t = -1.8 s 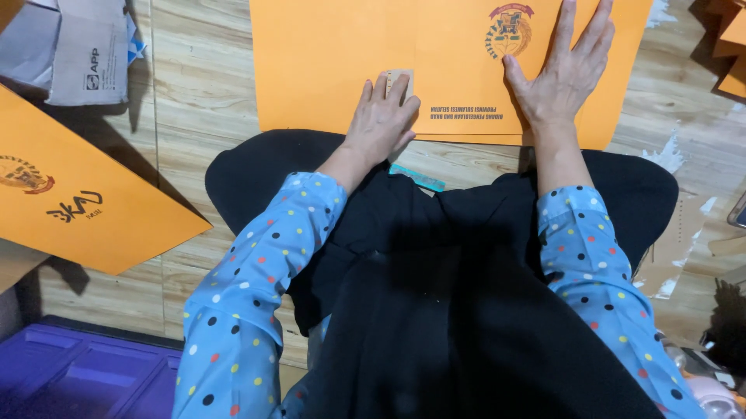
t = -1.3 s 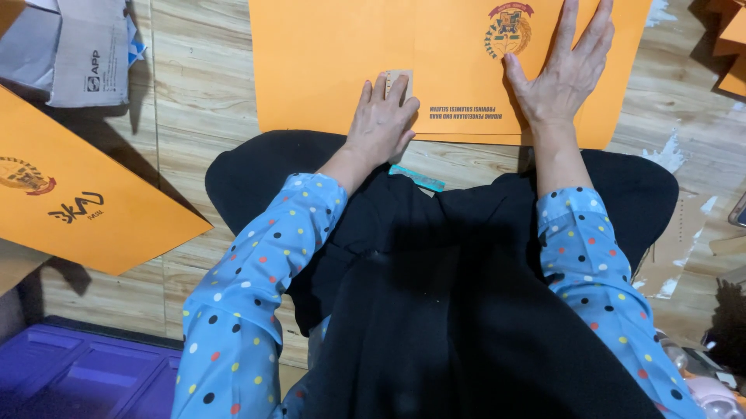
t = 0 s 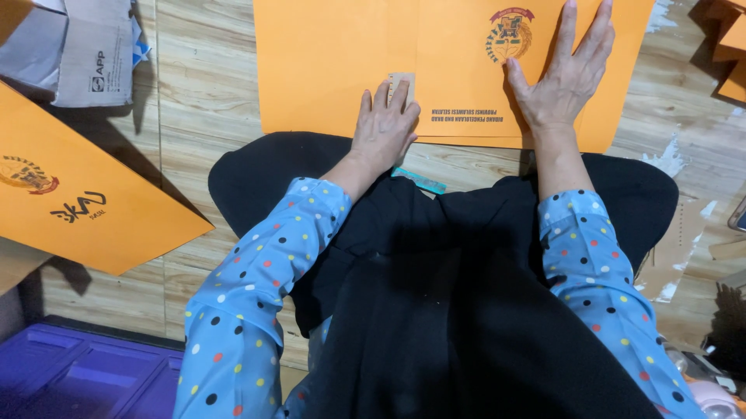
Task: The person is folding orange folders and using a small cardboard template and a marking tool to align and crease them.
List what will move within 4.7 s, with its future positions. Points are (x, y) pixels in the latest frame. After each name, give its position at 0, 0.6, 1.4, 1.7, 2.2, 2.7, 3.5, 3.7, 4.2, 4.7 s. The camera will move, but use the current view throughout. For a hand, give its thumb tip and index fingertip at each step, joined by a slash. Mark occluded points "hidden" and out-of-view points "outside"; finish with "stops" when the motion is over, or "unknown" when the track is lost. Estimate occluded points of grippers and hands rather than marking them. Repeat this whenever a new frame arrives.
left hand: (412, 136)/(411, 108) (414, 136)/(411, 107) (413, 137)/(408, 110) (406, 130)/(407, 108) (384, 106)/(399, 108) (407, 141)/(402, 99) stops
right hand: (507, 52)/(573, 3) (508, 53)/(563, 5) stops

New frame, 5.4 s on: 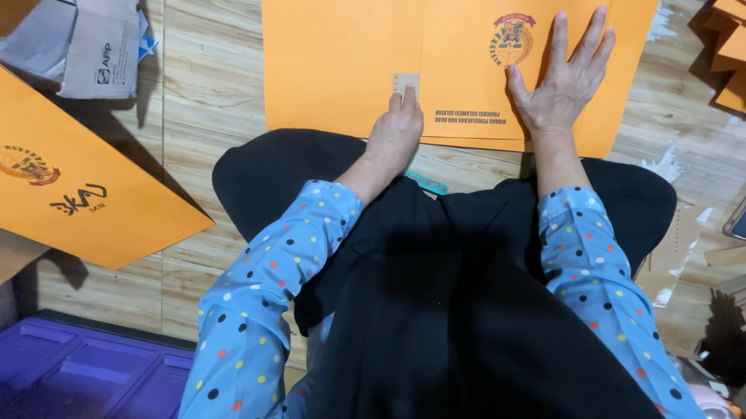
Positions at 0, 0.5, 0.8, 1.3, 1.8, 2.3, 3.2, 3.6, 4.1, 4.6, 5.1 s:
orange printed folder: (483, 52) (483, 50) (482, 49) (510, 12) outside outside (505, 13) (506, 20) (502, 29) (496, 27) (471, 19)
small cardboard template: (406, 101) (406, 100) (405, 101) (403, 103) (403, 103) (403, 103) (403, 103) (403, 103) (403, 103) (375, 76) (350, 34)
left hand: (396, 119)/(409, 108) (413, 132)/(415, 116) (410, 116)/(414, 116) (446, 98)/(477, 64) (448, 95)/(487, 67) (450, 95)/(489, 62) (446, 92)/(487, 65) (445, 94)/(489, 62) (445, 96)/(488, 63) (425, 99)/(463, 58) (450, 121)/(439, 47)
right hand: (510, 60)/(562, 14) (506, 60)/(562, 14) (507, 62)/(563, 14) (513, 58)/(593, 13) (517, 51)/(591, 5) outside (527, 145)/(576, 107) (528, 171)/(568, 137) (580, 121)/(588, 124) (527, 141)/(535, 139) (447, 184)/(470, 170)

